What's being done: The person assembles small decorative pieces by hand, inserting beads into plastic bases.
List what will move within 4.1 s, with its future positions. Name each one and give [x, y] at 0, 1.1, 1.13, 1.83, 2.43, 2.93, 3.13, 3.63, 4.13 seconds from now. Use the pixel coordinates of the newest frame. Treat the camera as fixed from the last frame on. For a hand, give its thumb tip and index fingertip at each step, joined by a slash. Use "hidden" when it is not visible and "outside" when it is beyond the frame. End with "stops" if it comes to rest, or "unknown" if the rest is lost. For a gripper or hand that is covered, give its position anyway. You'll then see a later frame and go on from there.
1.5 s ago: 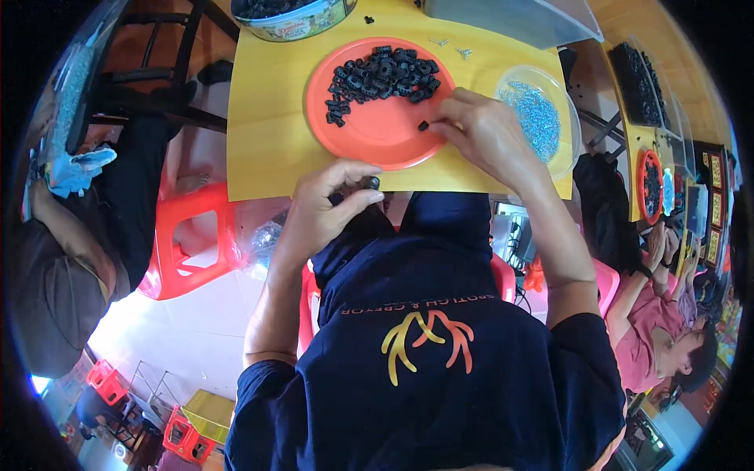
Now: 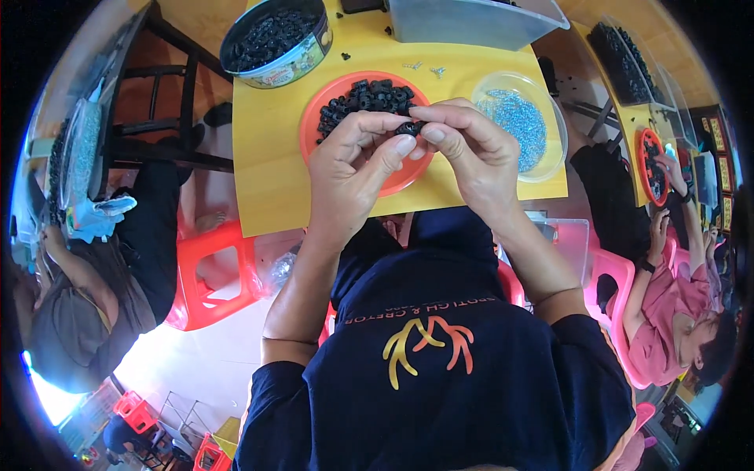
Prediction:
black plastic base: [406, 130] [424, 127] [425, 127] [422, 129] [418, 127] [422, 135] [421, 143] [422, 145] [413, 141]
left hand: [404, 143]/[402, 124] [424, 140]/[421, 124] [424, 140]/[420, 124] [418, 137]/[414, 122] [415, 133]/[410, 123] [418, 142]/[416, 130] [417, 151]/[417, 138] [415, 151]/[413, 139] [409, 148]/[409, 137]
right hand: [429, 129]/[416, 114] [447, 135]/[445, 122] [448, 134]/[445, 122] [443, 128]/[439, 120] [434, 128]/[434, 123] [438, 140]/[442, 134] [434, 146]/[440, 140] [435, 147]/[444, 133] [420, 152]/[439, 156]

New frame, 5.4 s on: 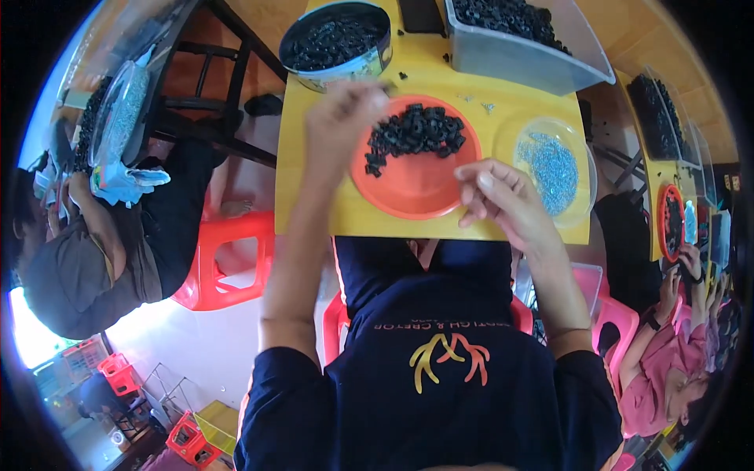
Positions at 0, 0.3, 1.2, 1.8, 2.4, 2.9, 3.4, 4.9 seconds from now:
black plastic base: hidden hidden [427, 181] [433, 186] [431, 189] [452, 172] [472, 172] [403, 225]
small silvery bead: hidden hidden hidden hidden hidden hidden [509, 171] [405, 224]
left hand: [379, 101]/[381, 87] [326, 40]/[322, 27] [389, 148]/[391, 144] [429, 188]/[431, 182] [428, 193]/[428, 185] [449, 180]/[451, 165] [474, 182]/[475, 165] [405, 233]/[403, 222]
right hand: [483, 175]/[457, 175] [497, 165]/[480, 164] [541, 174]/[524, 169] [592, 176]/[586, 168] [527, 190]/[530, 186] [540, 162]/[537, 155] [524, 172]/[511, 156] [446, 195]/[443, 180]

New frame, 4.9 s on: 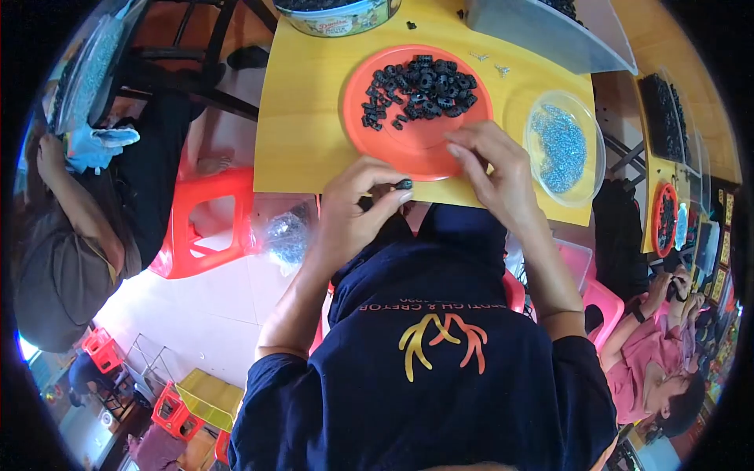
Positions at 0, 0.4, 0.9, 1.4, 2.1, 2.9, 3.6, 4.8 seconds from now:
black plastic base: [404, 185] [365, 170] [389, 143] [459, 135] [481, 130] [490, 130] [491, 132] [483, 140]
small silvery bead: [406, 184] [368, 168] [394, 141] hidden hidden hidden hidden hidden
small black plastic insert: [397, 125] [418, 126] [444, 127] [478, 131] [497, 134] [503, 133] hidden hidden
left hand: [405, 194]/[405, 181] [367, 178]/[363, 168] [389, 156]/[386, 142] [454, 148]/[455, 130] [479, 144]/[479, 130] [486, 142]/[489, 127] [487, 137]/[490, 128] [480, 145]/[480, 139]
right hand: [456, 156]/[454, 139] [404, 132]/[404, 120] [428, 132]/[423, 117] [494, 133]/[483, 122] [505, 146]/[503, 126] [508, 147]/[513, 127] [509, 145]/[514, 132] [496, 147]/[500, 144]

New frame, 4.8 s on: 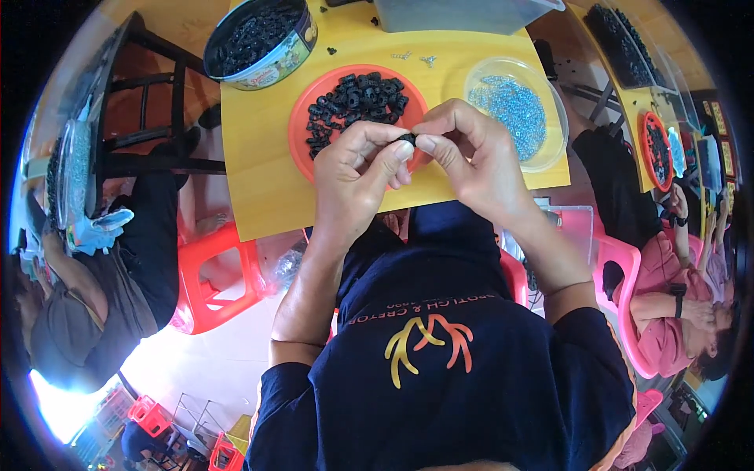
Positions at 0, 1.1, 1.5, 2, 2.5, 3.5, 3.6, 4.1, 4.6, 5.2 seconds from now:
black plastic base: [406, 139] [406, 154] [418, 155] [430, 166] [373, 104] hidden hidden hidden hidden hidden
left hand: [405, 145]/[405, 139] [403, 154]/[404, 149] [414, 162]/[412, 147] [427, 175]/[427, 154] [365, 114]/[364, 100] [386, 133]/[391, 113] [388, 138]/[393, 119] [331, 148]/[336, 135] [332, 138]/[333, 129] [346, 140]/[342, 128]
right hand: [423, 141]/[426, 137] [421, 157]/[425, 151] [436, 147]/[418, 141] [443, 154]/[420, 150] [460, 119]/[413, 133] [496, 125]/[498, 120] [493, 131]/[494, 123] [489, 135]/[486, 126] [486, 126]/[485, 121] [508, 109]/[503, 97]

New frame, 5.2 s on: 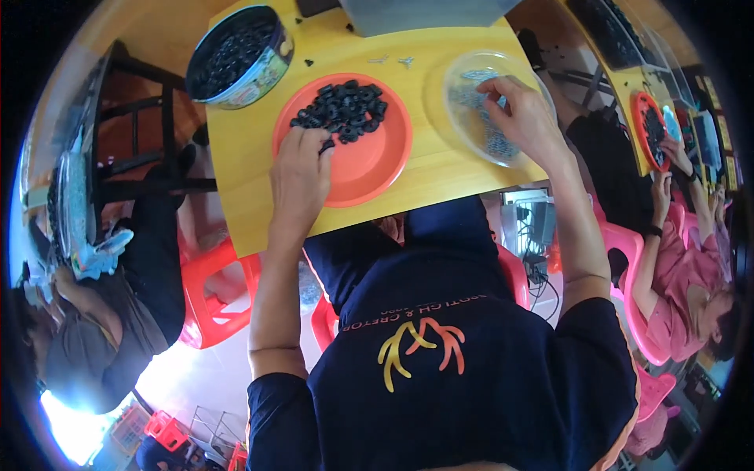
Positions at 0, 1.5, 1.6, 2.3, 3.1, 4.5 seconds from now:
black plastic base: [328, 145] [418, 135] [417, 135] [424, 182] [310, 192] [371, 135]
small silvery bead: hidden [451, 129] [449, 129] [377, 158] [312, 189] hidden
left hand: [330, 151]/[324, 139] [421, 149]/[417, 130] [422, 148]/[418, 129] [427, 189]/[428, 176] [314, 203]/[304, 189] [373, 149]/[363, 129]
right hand: [492, 103]/[486, 91] [464, 133]/[448, 124] [461, 134]/[445, 126] [435, 186]/[445, 168] [330, 156]/[329, 145] [397, 131]/[389, 113]

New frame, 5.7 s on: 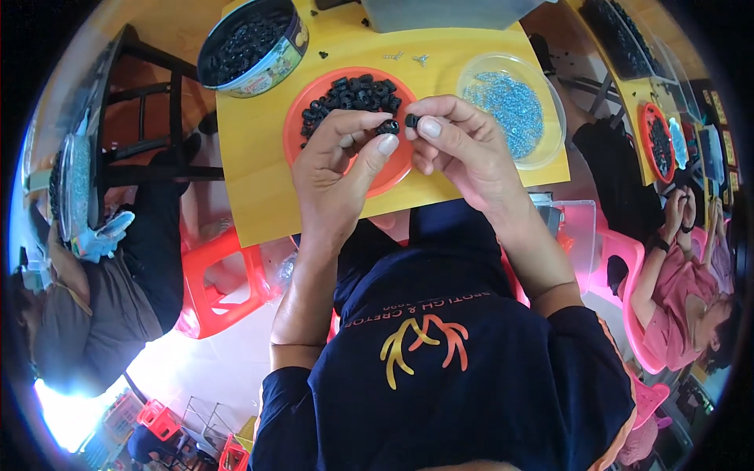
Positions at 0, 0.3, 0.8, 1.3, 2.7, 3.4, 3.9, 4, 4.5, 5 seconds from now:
black plastic base: [388, 127] [393, 125] [407, 123] [411, 129] [402, 129] [402, 131] [403, 129] [405, 129] [405, 130] [408, 138]
small black plastic insert: [412, 120] [420, 121] [425, 120] [443, 115] [418, 123] [416, 127] [415, 126] [416, 126] [415, 126] hidden
left hand: [390, 143]/[382, 120] [395, 143]/[388, 115] [406, 140]/[400, 115] [410, 148]/[403, 119] [399, 141]/[394, 125] [403, 141]/[398, 126] [402, 142]/[397, 127] [403, 142]/[399, 127] [407, 142]/[401, 126] [408, 148]/[399, 130]
right hand: [433, 123]/[413, 106] [444, 125]/[418, 107] [440, 127]/[425, 107] [462, 121]/[437, 101] [426, 131]/[415, 110] [430, 131]/[419, 116] [425, 134]/[420, 116] [425, 133]/[420, 116] [421, 135]/[417, 117] [426, 143]/[425, 127]

